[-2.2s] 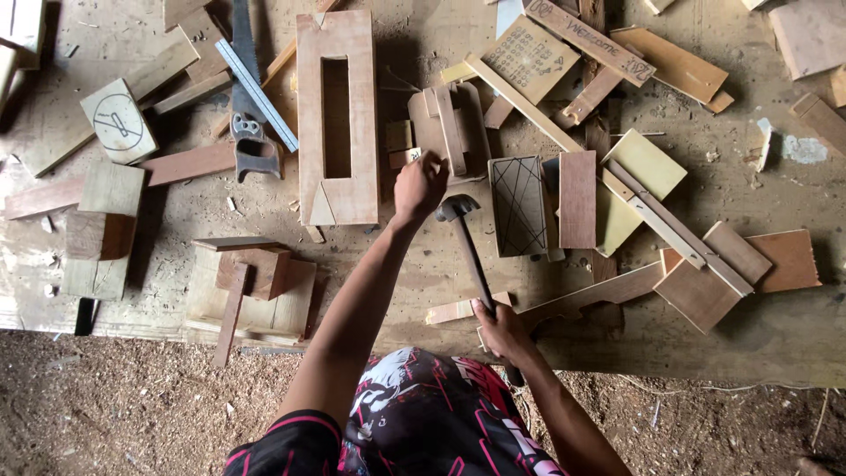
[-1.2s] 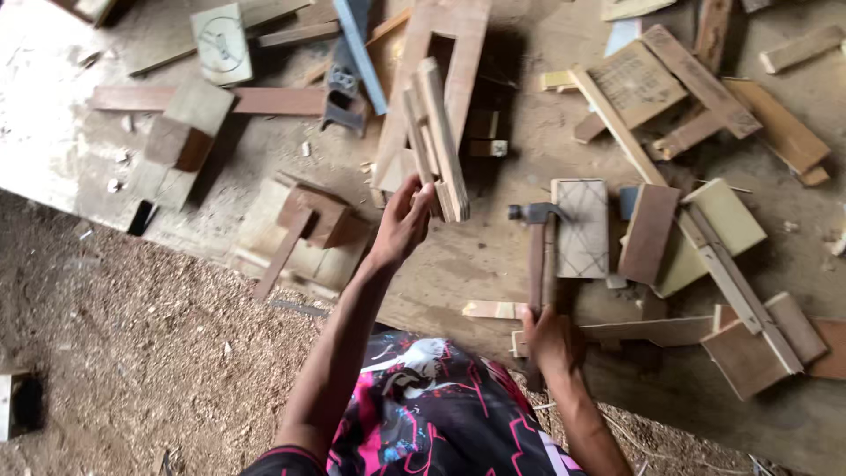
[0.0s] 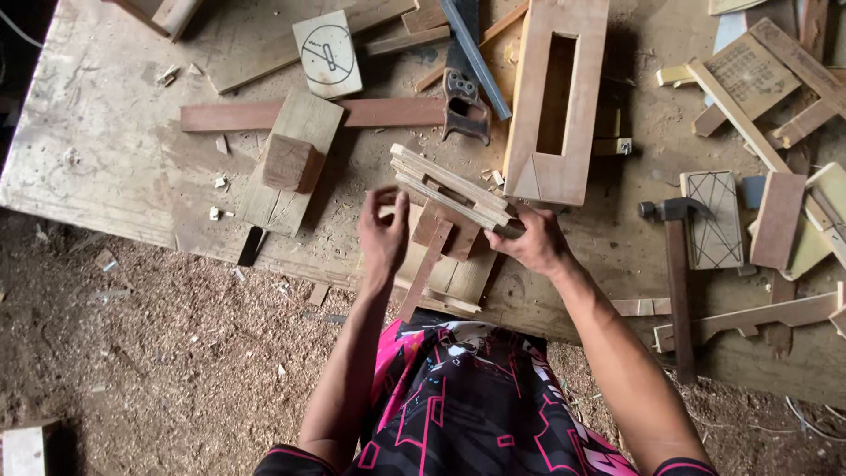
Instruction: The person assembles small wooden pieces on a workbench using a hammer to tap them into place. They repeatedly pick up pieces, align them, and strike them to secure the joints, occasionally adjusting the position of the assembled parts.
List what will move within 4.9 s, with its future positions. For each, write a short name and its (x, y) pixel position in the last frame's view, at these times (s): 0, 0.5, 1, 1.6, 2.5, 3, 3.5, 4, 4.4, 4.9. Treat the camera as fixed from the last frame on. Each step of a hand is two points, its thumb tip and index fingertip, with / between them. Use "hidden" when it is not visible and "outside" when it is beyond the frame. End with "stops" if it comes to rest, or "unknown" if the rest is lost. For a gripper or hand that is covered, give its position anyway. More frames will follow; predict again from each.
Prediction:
rounded-corner wooden panel with slats: (449, 190) (457, 198) (455, 201) (462, 196) (454, 191) (442, 167) (430, 201) (422, 208) (416, 217) (438, 244)
wooden stand with plywood base, block and strip: (440, 255) (440, 255) (440, 255) (440, 255) (440, 255) (431, 217) (428, 139) (419, 142) (419, 142) (444, 173)
left hand: (410, 194)/(399, 185) (433, 202)/(420, 174) (418, 191)/(399, 160) (423, 189)/(406, 167) (422, 163)/(420, 183) (394, 182)/(381, 141) (389, 232)/(359, 167) (386, 248)/(350, 172) (397, 250)/(349, 185) (401, 249)/(382, 213)
right hand: (486, 235)/(498, 211) (492, 237)/(497, 212) (491, 237)/(495, 211) (485, 220)/(490, 199) (510, 187)/(499, 199) (492, 203)/(524, 156) (481, 232)/(516, 162) (482, 242)/(485, 187) (466, 247)/(467, 220) (477, 256)/(488, 237)

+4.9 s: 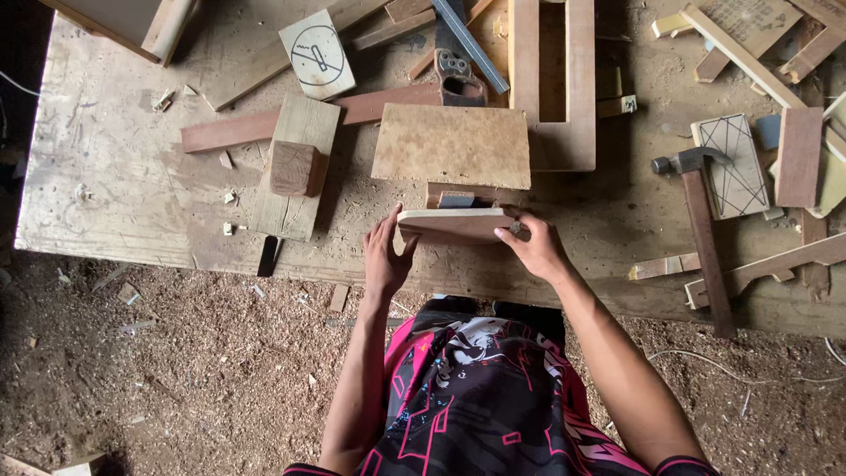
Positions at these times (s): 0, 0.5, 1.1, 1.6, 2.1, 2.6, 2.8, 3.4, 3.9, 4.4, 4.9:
rounded-corner wooden panel with slats: (457, 226) (451, 226) (461, 217) (451, 202) (476, 206) (458, 214) (454, 212) (477, 215) (541, 196) stops
wooden stand with plywood base, block and strip: (452, 156) (446, 157) (452, 151) (439, 134) (466, 138) (450, 146) (444, 148) (460, 145) (543, 124) stops
left hand: (419, 239)/(396, 205) (410, 231)/(397, 202) (414, 221)/(404, 193) (410, 224)/(403, 206) (442, 206)/(422, 195) (404, 208)/(401, 198) (391, 210)/(397, 207) (391, 217)/(385, 203) (580, 184)/(566, 175) (681, 229)/(674, 226) (594, 317)/(573, 326)
right hand: (496, 234)/(503, 215) (494, 233)/(504, 213) (506, 225)/(515, 204) (498, 192)/(494, 185) (537, 198)/(525, 199) (503, 198)/(501, 193) (488, 203)/(485, 204) (508, 230)/(505, 222) (674, 237)/(703, 201) (676, 235)/(704, 204) (700, 213)/(729, 205)

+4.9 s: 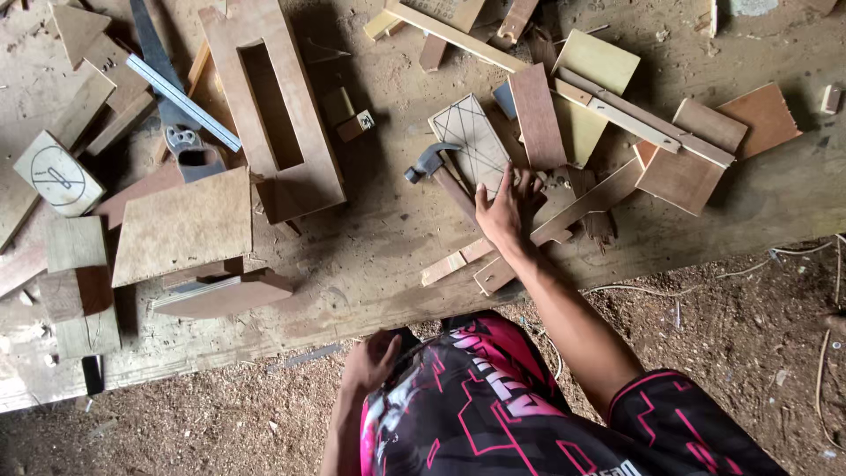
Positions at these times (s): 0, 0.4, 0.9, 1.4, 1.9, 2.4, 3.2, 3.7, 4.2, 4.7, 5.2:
claw hammer: (463, 201) (463, 201) (404, 230) (383, 224) (385, 237) (385, 239) (386, 238) (389, 238) stops
plywood piece marked with crossed lines: (473, 145) (406, 162) (403, 154) (401, 151) (468, 57) (613, 120) (609, 125) (608, 116) (641, 51) hidden hidden
long wooden strip with yellow and brown panels: (603, 103) (603, 103) (603, 103) (603, 103) (603, 103) (603, 103) (583, 90) (577, 100) (619, 65) (646, 54) (666, 59)
left hand: (398, 337)/(391, 347) (390, 317)/(386, 328) (423, 269)/(408, 267) (409, 268)/(407, 272) (413, 292)/(409, 299) (417, 286)/(411, 295) (421, 286)/(411, 297) (422, 289)/(414, 296) stops
right hand: (484, 185)/(515, 162) (452, 210)/(450, 176) (391, 249)/(381, 210) (431, 186)/(429, 194) (469, 107)/(473, 121) (565, 137)/(578, 138) (544, 181)/(567, 173) (577, 151)/(577, 159) (629, 80)/(603, 84) (678, 33)/(666, 32) (634, 83)/(644, 55)

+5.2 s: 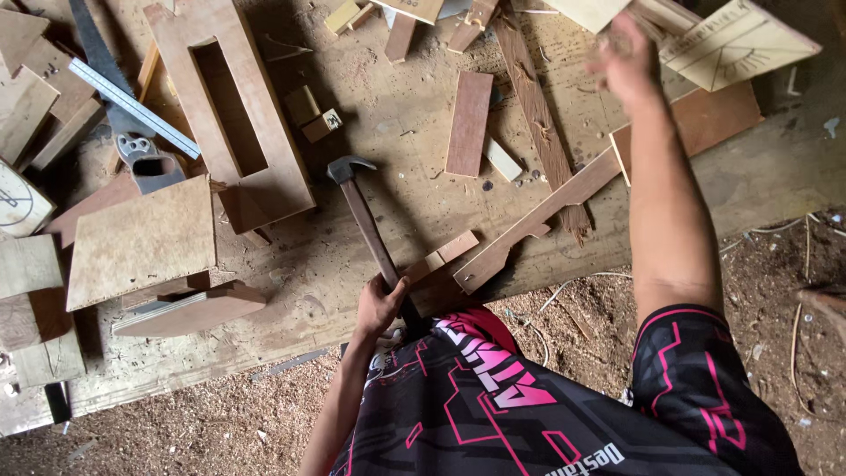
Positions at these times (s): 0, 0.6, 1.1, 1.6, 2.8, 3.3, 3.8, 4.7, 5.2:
claw hammer: (369, 230) (366, 226) (366, 232) (371, 227) (316, 280) (310, 294) (261, 294) (401, 268) (453, 231)
plywood piece marked with crossed lines: hidden (608, 6) outside outside (507, 40) stops
small reddish-brown rectangular board: (468, 123) (468, 123) (468, 123) (468, 123) (347, 191) (334, 239) (329, 228) (341, 239) (355, 224)
long wooden strip with yellow and brown panels: (641, 16) (571, 41) (551, 7) outside (422, 53) stops
orange-brown plywood board: (707, 119) (707, 119) (686, 113) (668, 146) stops
left hand: (408, 277)/(401, 283) (405, 278)/(400, 281) (404, 278)/(398, 292) (406, 283)/(402, 281) (344, 334)/(332, 331) (324, 356)/(314, 343) (295, 355)/(284, 347) (314, 279)/(295, 255) (335, 264)/(336, 247)
right hand: (608, 45)/(617, 14) (576, 81)/(582, 64) (561, 25)/(561, 22) (551, 47)/(557, 43) (380, 141)/(385, 137) (366, 219)/(367, 220) (339, 270)/(342, 272) (375, 278)/(397, 265) (436, 251)/(460, 238)

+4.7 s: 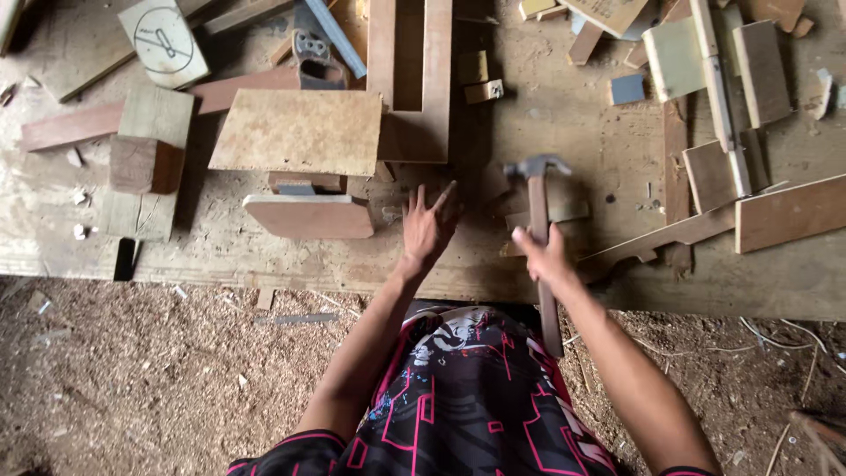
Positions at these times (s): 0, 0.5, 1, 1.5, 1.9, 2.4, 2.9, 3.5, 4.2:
claw hammer: (541, 231) (592, 220) (529, 244) (518, 245) (516, 237) (508, 247) (509, 246) stops
left hand: (459, 211)/(453, 183) (456, 214)/(462, 201) (441, 221)/(441, 205) (446, 206)/(451, 181) (452, 202)/(451, 190) (463, 204)/(446, 194) (452, 201)/(444, 196) (453, 208)/(454, 201) (444, 215)/(460, 199)
right hand: (516, 230)/(532, 230) (568, 233)/(592, 230) (524, 257)/(538, 259) (512, 259)/(528, 264) (509, 249)/(524, 255) stops

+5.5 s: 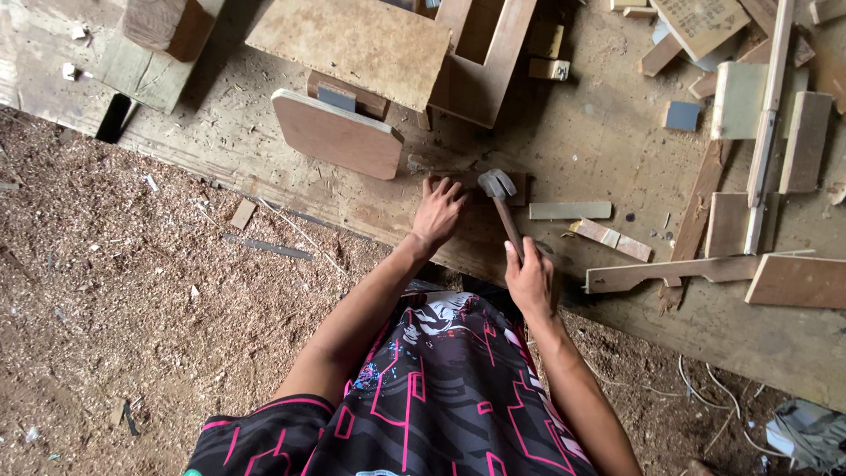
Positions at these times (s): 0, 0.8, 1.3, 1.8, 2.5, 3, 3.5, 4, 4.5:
claw hammer: (512, 233) (517, 230) (518, 232) (513, 233) (537, 241) (538, 227) (529, 202) stops
left hand: (453, 209)/(466, 190) (464, 192)/(461, 183) (455, 202)/(460, 189) (448, 194)/(453, 171) (442, 192)/(441, 180) (417, 213)/(413, 199) (453, 190)/(451, 180) (451, 193)/(453, 179) (450, 205)/(448, 191)
right hand: (509, 242)/(518, 245) (512, 242)/(521, 245) (514, 243)/(522, 247) (509, 244)/(517, 249) (529, 235)/(525, 249) (529, 225)/(532, 241) (523, 204)/(538, 221) stops

